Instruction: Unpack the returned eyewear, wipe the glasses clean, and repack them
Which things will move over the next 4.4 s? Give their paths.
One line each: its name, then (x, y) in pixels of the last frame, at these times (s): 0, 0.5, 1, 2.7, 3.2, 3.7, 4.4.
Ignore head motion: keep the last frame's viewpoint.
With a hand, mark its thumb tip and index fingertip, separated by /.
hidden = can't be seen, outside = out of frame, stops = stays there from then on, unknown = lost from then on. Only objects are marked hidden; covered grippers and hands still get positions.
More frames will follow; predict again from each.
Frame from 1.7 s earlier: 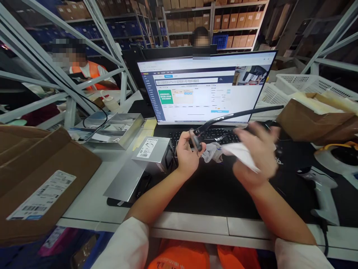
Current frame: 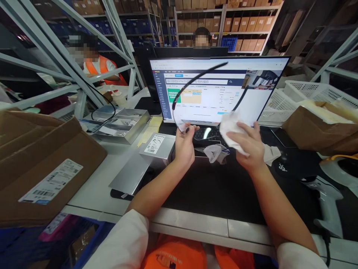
rimless glasses with black temples: (204, 129) (206, 141) (207, 150) (203, 134) (205, 134) (207, 135) (210, 137)
white cleaning wipe: (233, 132) (280, 122) (245, 144) (269, 152) (209, 140) (240, 135) (221, 140)
left hand: (193, 125)/(189, 125) (203, 144)/(191, 131) (209, 151)/(202, 135) (202, 140)/(198, 130) (202, 137)/(196, 131) unknown
right hand: (235, 142)/(225, 137) (277, 123)/(283, 110) (229, 161)/(223, 152) (271, 149)/(245, 129) (210, 157)/(202, 139) (234, 139)/(231, 125) (219, 146)/(208, 130)

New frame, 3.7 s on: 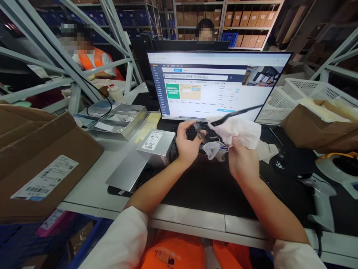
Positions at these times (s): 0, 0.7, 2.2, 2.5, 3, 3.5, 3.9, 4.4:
rimless glasses with black temples: (206, 132) (209, 134) (228, 161) (228, 164) (221, 167) (226, 161) (224, 161) (223, 165)
white cleaning wipe: (239, 132) (220, 137) (259, 127) (258, 131) (225, 147) (227, 134) (269, 121) (224, 142)
right hand: (233, 136)/(231, 121) (218, 143)/(207, 127) (263, 128)/(258, 125) (260, 132)/(254, 122) (231, 160)/(213, 150) (224, 152)/(220, 136) (272, 127)/(268, 116) (225, 158)/(214, 145)

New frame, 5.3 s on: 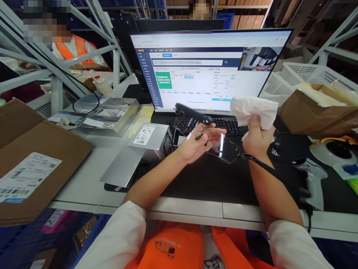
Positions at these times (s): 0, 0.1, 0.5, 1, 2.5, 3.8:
rimless glasses with black temples: (208, 138) (207, 137) (205, 136) (208, 138) (199, 119) (209, 129)
white cleaning wipe: (253, 112) (252, 112) (246, 113) (240, 115) (285, 111) (216, 123)
left hand: (207, 134)/(214, 127) (206, 133)/(214, 127) (206, 132)/(213, 126) (207, 134)/(212, 125) (196, 119)/(181, 113) (202, 131)/(199, 122)
right hand: (255, 115)/(243, 113) (254, 115)/(242, 115) (248, 115)/(237, 120) (242, 117)/(235, 127) (289, 119)/(289, 110) (212, 145)/(211, 130)

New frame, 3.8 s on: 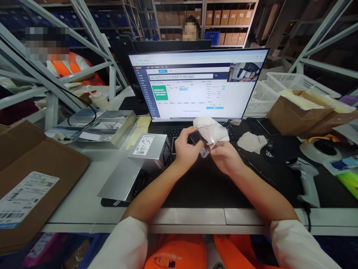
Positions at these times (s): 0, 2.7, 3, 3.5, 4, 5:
white cleaning wipe: (211, 131) (221, 132) (213, 137) (214, 133) (212, 134) (211, 136)
left hand: (200, 138)/(196, 130) (203, 137)/(189, 132) (199, 136)/(192, 129) (200, 135)/(195, 128) (197, 133)/(190, 126) (205, 138)/(195, 132)
right hand: (210, 151)/(208, 137) (219, 139)/(216, 134) (202, 153)/(202, 152) (209, 140)/(206, 140) (212, 137)/(212, 129) (206, 145)/(202, 134)

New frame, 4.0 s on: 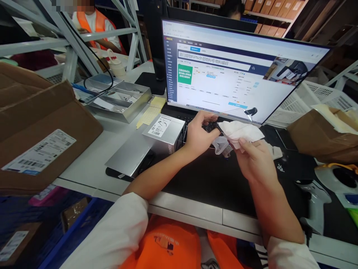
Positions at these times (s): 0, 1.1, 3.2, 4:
rimless glasses with black temples: (225, 129) (233, 129) (229, 140) (228, 139)
white cleaning wipe: (241, 133) (236, 135) hidden (303, 123)
left hand: (219, 127)/(214, 118) (226, 135)/(218, 125) (231, 136)/(236, 134) (230, 133)/(229, 125)
right hand: (240, 136)/(241, 127) (227, 143)/(226, 130) unknown

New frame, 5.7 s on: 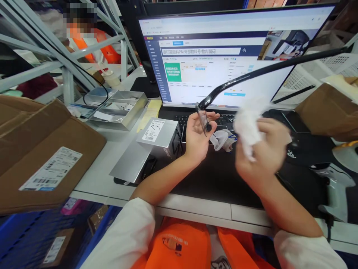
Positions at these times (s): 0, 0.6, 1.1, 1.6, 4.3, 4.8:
rimless glasses with black temples: (221, 118) (213, 110) (215, 111) (221, 118) (217, 126) (216, 119)
white cleaning wipe: (250, 125) (222, 130) (221, 131) (222, 129) hidden (226, 129)
left hand: (216, 121)/(205, 115) (207, 116)/(198, 113) (210, 117)/(198, 116) (218, 124)/(204, 120) (212, 128)/(205, 117) (209, 123)/(201, 113)
right hand: (240, 143)/(237, 127) (216, 140)/(212, 130) (215, 140)/(212, 135) (216, 139)/(212, 124) unknown

